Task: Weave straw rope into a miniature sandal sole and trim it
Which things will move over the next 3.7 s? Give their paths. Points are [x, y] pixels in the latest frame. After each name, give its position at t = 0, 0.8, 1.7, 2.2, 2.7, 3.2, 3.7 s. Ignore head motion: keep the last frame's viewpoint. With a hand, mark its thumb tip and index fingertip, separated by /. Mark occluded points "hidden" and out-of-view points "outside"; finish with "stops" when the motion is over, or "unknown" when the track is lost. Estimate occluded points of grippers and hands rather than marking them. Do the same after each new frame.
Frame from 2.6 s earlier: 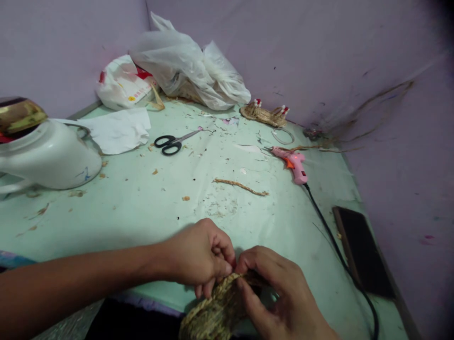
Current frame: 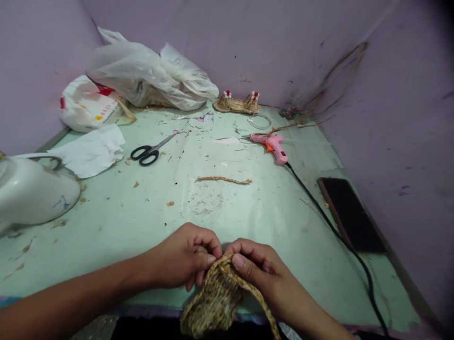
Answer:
woven straw sandal sole: [215, 297] [217, 236] [222, 234] [222, 234] [217, 223] [217, 224] [222, 220]
left hand: [220, 262]/[218, 264] [203, 225]/[200, 210] [216, 211]/[212, 215] [218, 213]/[212, 217] [182, 204]/[188, 191] [197, 208]/[195, 202] [198, 206]/[201, 207]
right hand: [229, 256]/[224, 267] [224, 217]/[219, 214] [226, 231]/[222, 211] [225, 230]/[220, 210] [229, 216]/[225, 202] [224, 215]/[224, 206] [230, 212]/[231, 199]

